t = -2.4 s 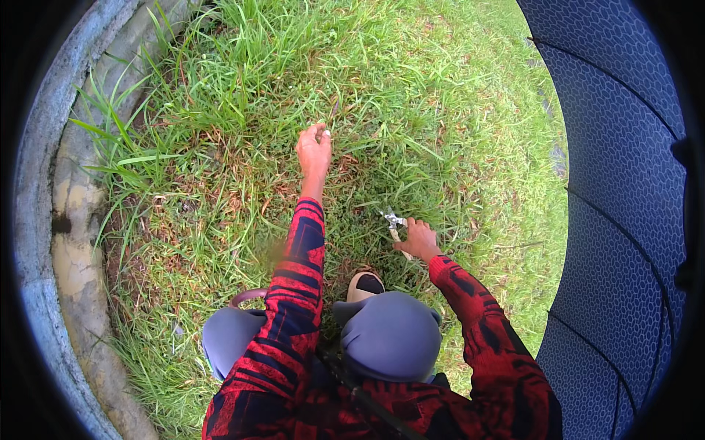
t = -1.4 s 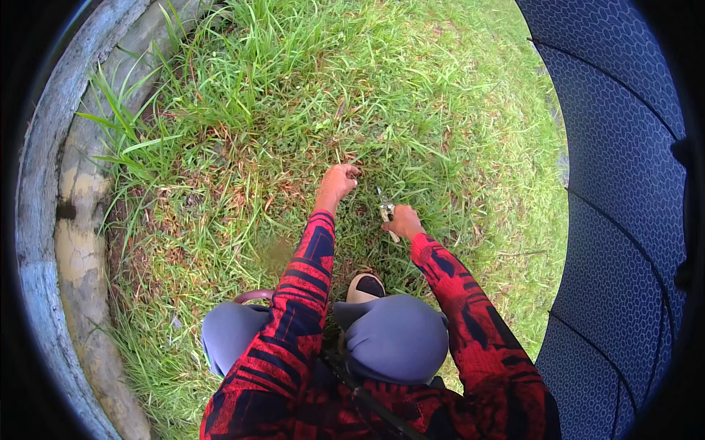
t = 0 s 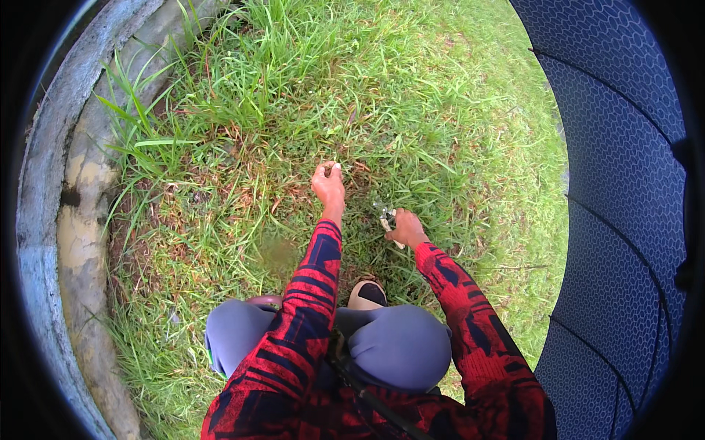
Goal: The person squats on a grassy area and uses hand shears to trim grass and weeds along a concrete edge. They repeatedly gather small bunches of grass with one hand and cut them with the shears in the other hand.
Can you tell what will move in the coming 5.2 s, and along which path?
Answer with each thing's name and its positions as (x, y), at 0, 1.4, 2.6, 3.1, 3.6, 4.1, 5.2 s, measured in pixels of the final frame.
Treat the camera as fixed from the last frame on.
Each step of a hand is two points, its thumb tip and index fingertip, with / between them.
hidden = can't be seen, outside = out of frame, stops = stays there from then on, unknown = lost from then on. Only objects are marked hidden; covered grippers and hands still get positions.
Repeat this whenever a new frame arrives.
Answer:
white-handled hand shears: (387, 217) (393, 208) (370, 198) (369, 200) (366, 191) (373, 213) (364, 209)
left hand: (337, 164)/(334, 162) (339, 164)/(336, 164) (357, 172)/(354, 169) (346, 160)/(343, 159) (295, 154)/(293, 150) (318, 180)/(315, 176) (311, 147)/(315, 142)
right hand: (387, 237)/(399, 217) (392, 236)/(408, 205) (375, 229)/(391, 202) (381, 229)/(391, 199) (374, 223)/(384, 197) (387, 241)/(393, 208) (373, 234)/(381, 210)

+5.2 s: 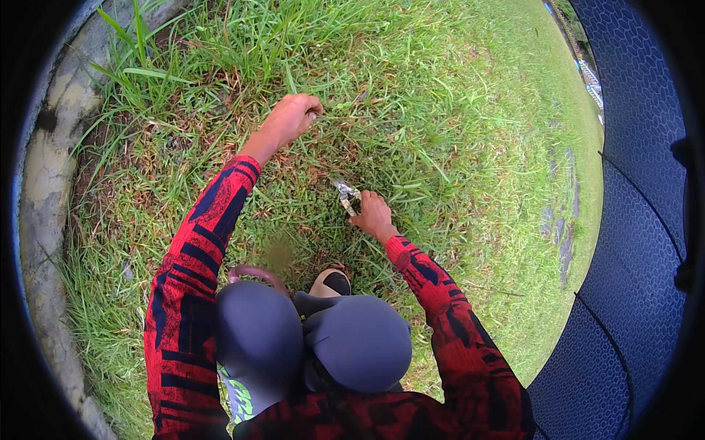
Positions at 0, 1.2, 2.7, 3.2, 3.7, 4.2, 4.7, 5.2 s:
white-handled hand shears: (347, 194) (400, 192) (373, 187) (350, 154) (350, 147) (370, 144) (393, 148) (350, 163)
left hand: (313, 115)/(318, 111) (332, 185)/(354, 164) (307, 173)/(308, 159) (307, 186)/(314, 165) (342, 179)/(343, 177) (349, 176)/(355, 171) (296, 150)/(303, 146) (182, 181)/(178, 168)
right hand: (351, 221)/(364, 199) (389, 214)/(405, 203) (377, 213)/(390, 189) (351, 179)/(366, 160) (350, 168)/(364, 153) (376, 161)/(384, 139) (378, 170)/(398, 146) (354, 190)/(370, 168)

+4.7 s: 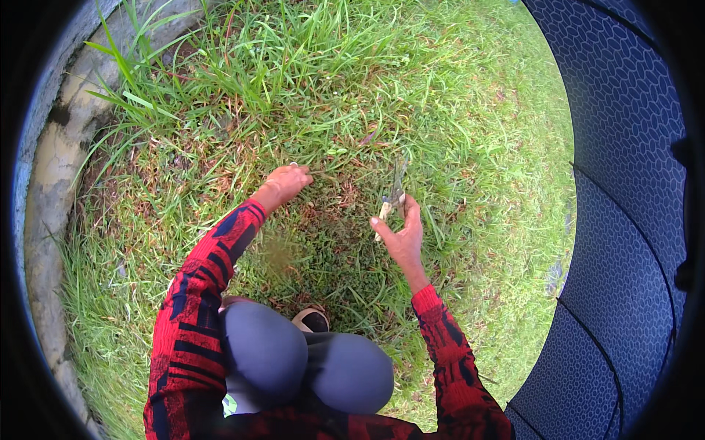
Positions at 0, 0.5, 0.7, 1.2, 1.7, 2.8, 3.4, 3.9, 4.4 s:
white-handled hand shears: (392, 200) (349, 206) (347, 198) (349, 206) (351, 208) (345, 211) (335, 188) (324, 178) (322, 182)
left hand: (297, 185)/(304, 181) (183, 197)/(181, 182) (223, 195)/(221, 167) (314, 169)/(311, 162) (313, 163)/(303, 160) (266, 152)/(261, 148) (262, 170)/(256, 165) (265, 177)/(254, 172) (287, 193)/(276, 167)
right hand: (371, 222)/(398, 198) (349, 235)/(370, 213) (345, 223)/(361, 209) (343, 234)/(363, 218) (347, 230)/(363, 218) (346, 239)/(364, 210) (341, 212)/(351, 197) (324, 206)/(342, 186) (323, 214)/(344, 191)

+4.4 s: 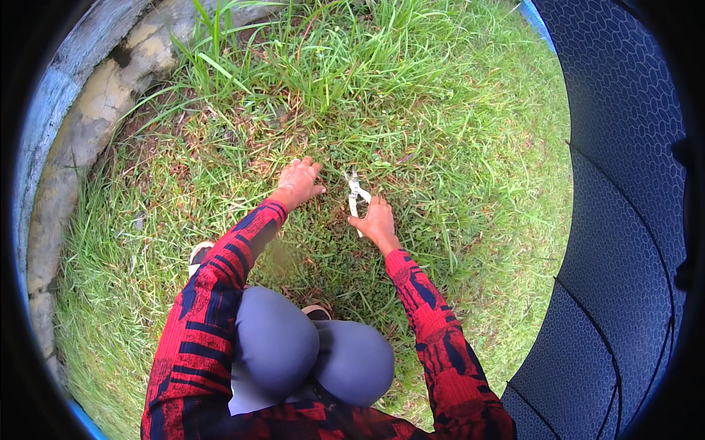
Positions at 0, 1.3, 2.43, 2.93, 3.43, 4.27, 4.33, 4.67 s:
white-handled hand shears: (356, 190) (357, 208) (332, 164) (336, 165) (330, 161) (319, 156) (318, 155) (324, 159)
left hand: (322, 192)/(316, 166) (274, 210)/(278, 208) (291, 214)/(299, 211) (295, 219)/(299, 215) (316, 227)/(319, 224) (307, 230)/(311, 226) (308, 230)/(312, 227) (309, 187)/(313, 177)
right hand: (350, 220)/(373, 203) (353, 238)/(376, 217) (331, 191)/(354, 170) (334, 190)/(357, 168) (326, 182)/(346, 165) (312, 174)/(337, 161) (312, 173)/(336, 160) (320, 175)/(337, 164)

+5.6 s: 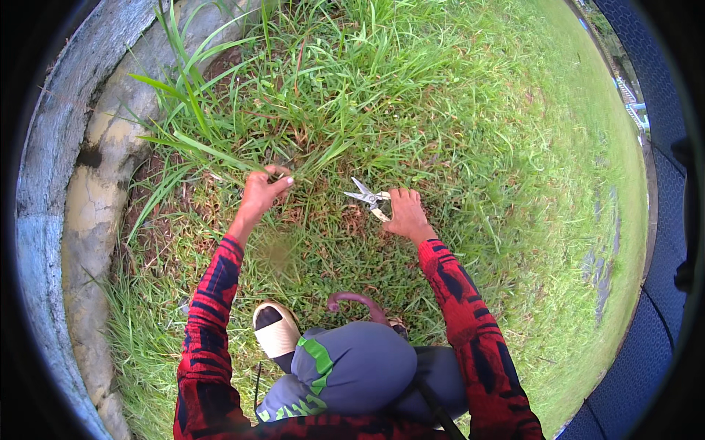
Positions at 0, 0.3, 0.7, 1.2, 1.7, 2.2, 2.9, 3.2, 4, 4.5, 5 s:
white-handled hand shears: (371, 199) (349, 189) (351, 190) (336, 194) (330, 216) (333, 233) (381, 202) (380, 190) (364, 178) (358, 175) (356, 174)
left hand: (289, 180)/(287, 174) (242, 210)/(232, 186) (318, 197)/(312, 166) (307, 162)/(299, 150) (301, 158)/(297, 149) (291, 155)/(292, 149) (299, 152)/(300, 146) (298, 166)/(299, 161) (343, 180)/(332, 151) (364, 146)/(354, 132) (361, 145)/(353, 138)
right hand: (384, 225)/(392, 194) (360, 218)/(372, 187) (358, 219)/(370, 193) (336, 227)/(358, 205) (336, 246)/(354, 216) (337, 268)/(354, 234) (370, 234)/(397, 215) (369, 216)/(393, 200) (359, 206)/(381, 182) (347, 205)/(372, 186) (347, 199)/(367, 184)

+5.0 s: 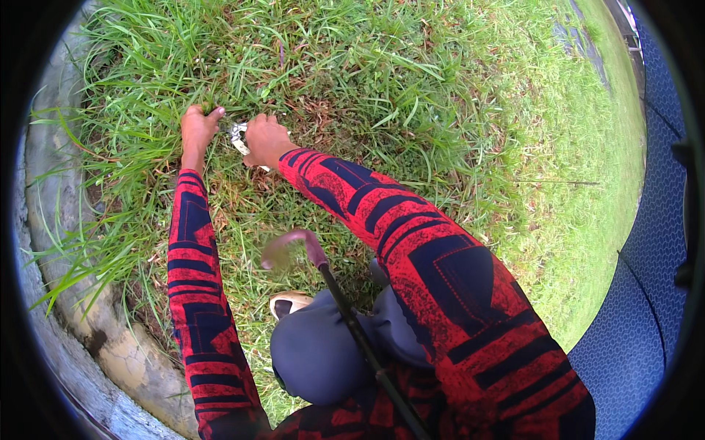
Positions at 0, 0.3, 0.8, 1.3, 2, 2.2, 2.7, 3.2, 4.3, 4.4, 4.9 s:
white-handled hand shears: (239, 134) (244, 132) (289, 130) (298, 107) (309, 103) (295, 97) (310, 105) (295, 106) (263, 113) (255, 114) (325, 155)
bunch of green grass: (208, 108) (202, 111) (238, 177) hidden hidden hidden hidden hidden hidden hidden hidden
left hand: (222, 109)/(213, 110) (218, 112)/(213, 112) (238, 189)/(237, 178) (260, 177)/(247, 150) (278, 154)/(249, 132) (283, 151)/(254, 131) (260, 131)/(240, 119) (251, 95)/(243, 89) (192, 95)/(190, 95) (191, 95)/(189, 96) (245, 125)/(221, 111)
right hand: (252, 161)/(258, 131) (266, 156)/(264, 128) (322, 143)/(307, 106) (321, 138)/(321, 97) (327, 140)/(336, 102) (313, 127)/(319, 98) (340, 133)/(337, 97) (318, 118)/(314, 105) (286, 141)/(284, 103) (277, 137)/(275, 107) (360, 158)/(337, 129)

